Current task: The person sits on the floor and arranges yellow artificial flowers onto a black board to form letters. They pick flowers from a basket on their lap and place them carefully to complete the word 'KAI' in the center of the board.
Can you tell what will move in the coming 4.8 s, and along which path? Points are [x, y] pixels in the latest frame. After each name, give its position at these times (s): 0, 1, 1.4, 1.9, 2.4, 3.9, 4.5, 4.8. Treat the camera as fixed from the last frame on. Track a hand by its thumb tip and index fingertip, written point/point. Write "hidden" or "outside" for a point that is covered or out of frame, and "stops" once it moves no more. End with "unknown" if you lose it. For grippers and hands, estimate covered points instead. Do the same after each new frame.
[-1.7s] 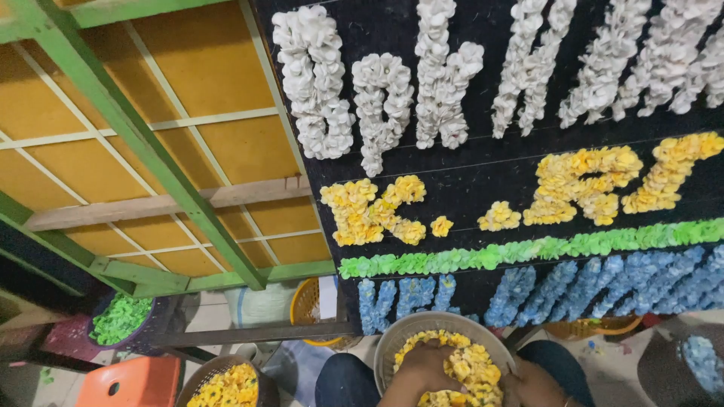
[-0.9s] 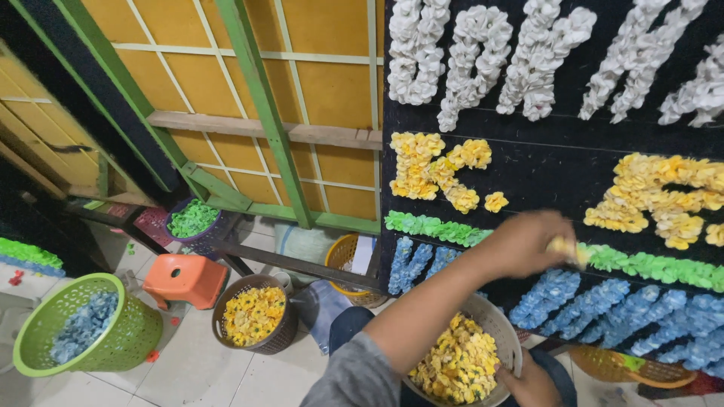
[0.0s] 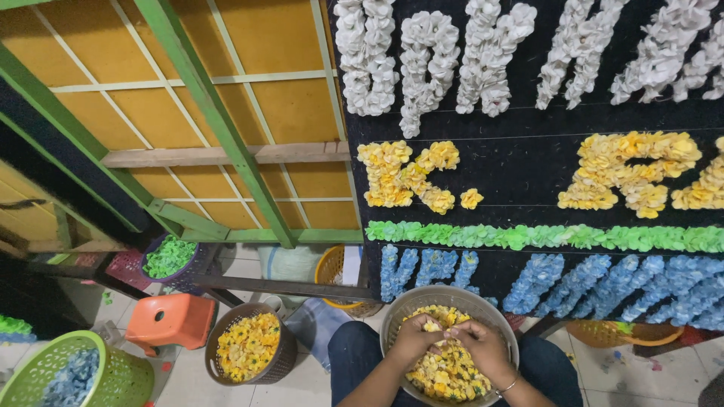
small bunch of yellow flowers: [432, 328] [433, 332] [432, 331] [465, 270] [425, 273] [460, 238] [468, 223] [471, 222]
single yellow flower: hidden [498, 217] [482, 203] [484, 203] [501, 201] [480, 195] hidden hidden
left hand: [451, 330]/[443, 328] [443, 335]/[424, 320] [436, 333]/[423, 319] [475, 274]/[472, 269] [430, 274]/[431, 269] [469, 240]/[462, 231] [467, 234]/[481, 189] [474, 236]/[474, 201]
right hand: [453, 327]/[450, 333] [506, 215]/[502, 210] [480, 208]/[494, 200] [495, 238]/[497, 227] [506, 203]/[510, 208] [493, 208]/[486, 209] [497, 196]/[494, 194] [493, 203]/[500, 207]

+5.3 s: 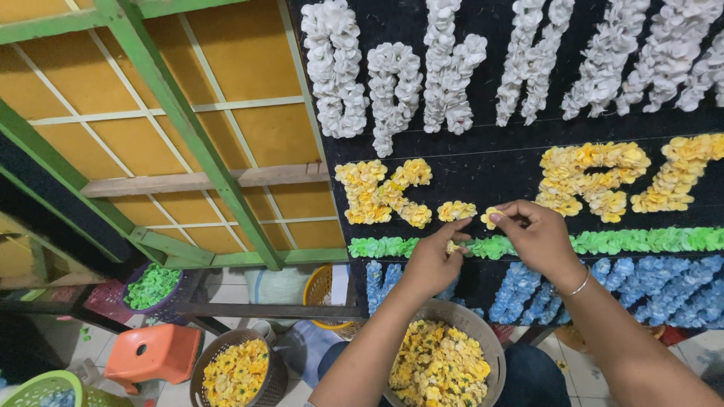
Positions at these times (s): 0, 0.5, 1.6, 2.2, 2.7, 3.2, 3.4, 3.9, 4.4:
small bunch of yellow flowers: [635, 162] [635, 162] [635, 162] [635, 162] [627, 160] [515, 248] [484, 253] [460, 257] [432, 260]
single yellow flower: hidden hidden hidden hidden hidden hidden hidden [486, 235] [506, 221]
left hand: [457, 253]/[468, 220] [468, 251]/[465, 207] [456, 251]/[466, 217] [466, 248]/[461, 206] [506, 260]/[509, 241] [525, 260]/[511, 230] [490, 257]/[488, 243] [460, 244]/[460, 239] [435, 245]/[435, 239]
right hand: [493, 216]/[494, 217] [474, 211]/[477, 209] [488, 214]/[488, 216] [481, 216]/[486, 216] [618, 157]/[630, 151] [514, 260]/[517, 240] [507, 263]/[505, 239] [493, 241]/[490, 234] [511, 220]/[514, 220]

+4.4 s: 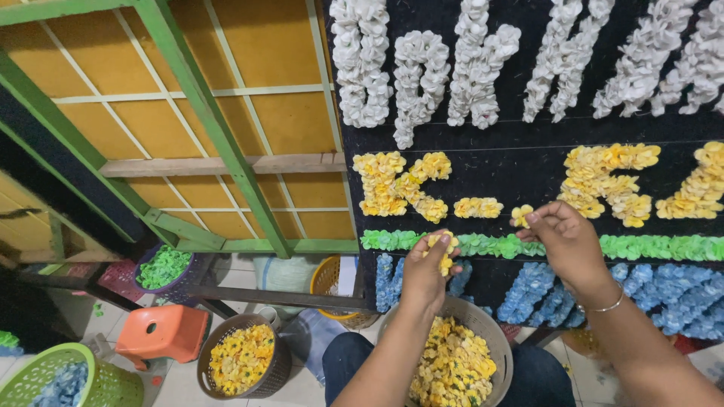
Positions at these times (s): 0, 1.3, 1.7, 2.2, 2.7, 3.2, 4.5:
small bunch of yellow flowers: [443, 251] [453, 267] [445, 269] [443, 269] [453, 277] [446, 255] [474, 225]
single yellow flower: [521, 216] [501, 207] hidden hidden hidden hidden hidden
left hand: [447, 237]/[447, 231] [459, 260]/[455, 253] [448, 264]/[446, 252] [446, 262]/[445, 250] [461, 254]/[453, 236] [451, 265]/[451, 244] [470, 234]/[477, 194]
right hand: [527, 216]/[529, 215] [496, 214]/[511, 223] [501, 213]/[502, 217] [473, 195]/[482, 192] [499, 214]/[495, 216] [478, 191]/[490, 192] [491, 184]/[491, 183]

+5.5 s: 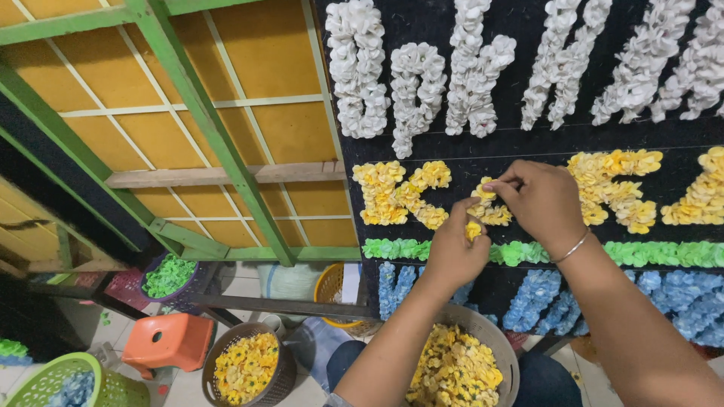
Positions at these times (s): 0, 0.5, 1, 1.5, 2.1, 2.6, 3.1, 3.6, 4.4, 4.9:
small bunch of yellow flowers: hidden hidden hidden [609, 192] [467, 292] [451, 283] [471, 292] [478, 299] [464, 287] [475, 290]
left hand: [481, 235]/[480, 200] [483, 194]/[474, 191] [456, 224]/[461, 228] [485, 278]/[493, 281] [476, 291]/[468, 282] [458, 280]/[451, 274] [471, 287]/[474, 290] [477, 291]/[478, 282] [466, 285]/[460, 267] [475, 291]/[473, 271]
right hand: [486, 185]/[502, 190] [514, 180]/[516, 183] [550, 184]/[558, 186] [601, 196]/[607, 190] [479, 310]/[472, 289] [516, 179]/[512, 175] [495, 176]/[504, 179] [517, 175]/[521, 176] [483, 261]/[474, 248] [491, 210]/[493, 209]

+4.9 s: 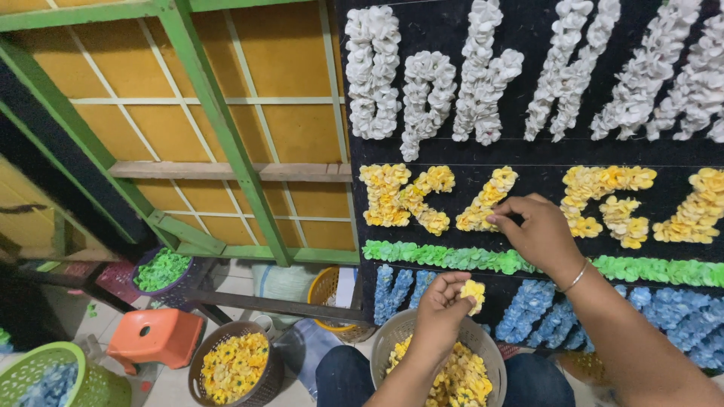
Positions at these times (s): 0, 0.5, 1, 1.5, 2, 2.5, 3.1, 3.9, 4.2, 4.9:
small bunch of yellow flowers: [472, 295] [471, 299] [456, 290] hidden hidden hidden hidden hidden hidden hidden
small bunch of yellow flowers: hidden hidden hidden [580, 180] [580, 180] [595, 190] [473, 299] [459, 288] [443, 286] [465, 266]
left hand: [473, 296]/[471, 277] [476, 292]/[459, 279] [460, 294]/[452, 272] [485, 287]/[480, 267] [466, 290]/[469, 281] [472, 298]/[475, 295] [480, 304]/[474, 293] [468, 281]/[462, 277] [453, 278]/[434, 277] [480, 266]/[472, 253]
right hand: [491, 218]/[492, 218] [501, 258]/[504, 264] [485, 229]/[504, 228] [514, 214]/[515, 214] [564, 202]/[584, 195] [598, 203]/[599, 207] [487, 314]/[498, 316] [472, 279]/[466, 279] [521, 197]/[522, 197] [527, 213]/[529, 217]

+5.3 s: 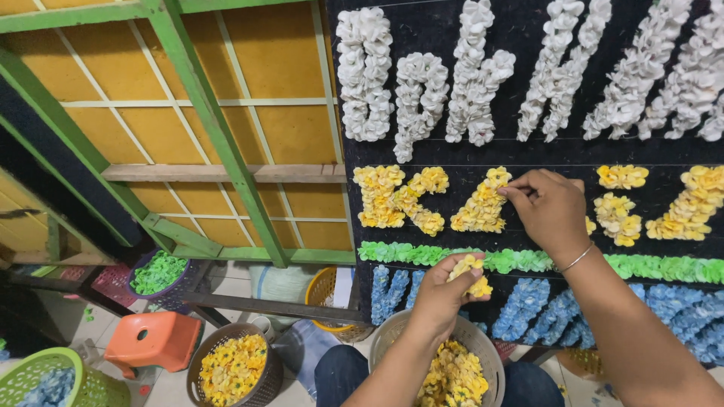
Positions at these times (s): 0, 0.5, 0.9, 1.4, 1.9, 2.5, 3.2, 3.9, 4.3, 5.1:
small bunch of yellow flowers: [471, 276] [494, 238] [494, 231] [479, 247] [481, 255] [476, 264] [486, 285] [473, 275] [475, 278] [488, 269]
single yellow flower: hidden hidden hidden [522, 224] [516, 226] [514, 178] stops
single yellow flower: hidden hidden hidden hidden hidden hidden hidden hidden [538, 239] [526, 225]
left hand: [480, 270]/[484, 257] [501, 245]/[510, 194] [514, 240]/[499, 194] [496, 243]/[483, 243] [485, 253]/[488, 245] [484, 258]/[482, 250] [494, 278]/[491, 270] [479, 268]/[478, 260] [491, 278]/[484, 267] [499, 273]/[486, 254]
right hand: [502, 190]/[511, 197] [528, 185]/[529, 192] [507, 182]/[512, 182] [526, 221]/[530, 227] [519, 219]/[515, 221] [516, 174]/[521, 180] [518, 170]/[526, 179] [527, 184]/[530, 196] [542, 234]/[544, 237] [531, 224]/[534, 225]

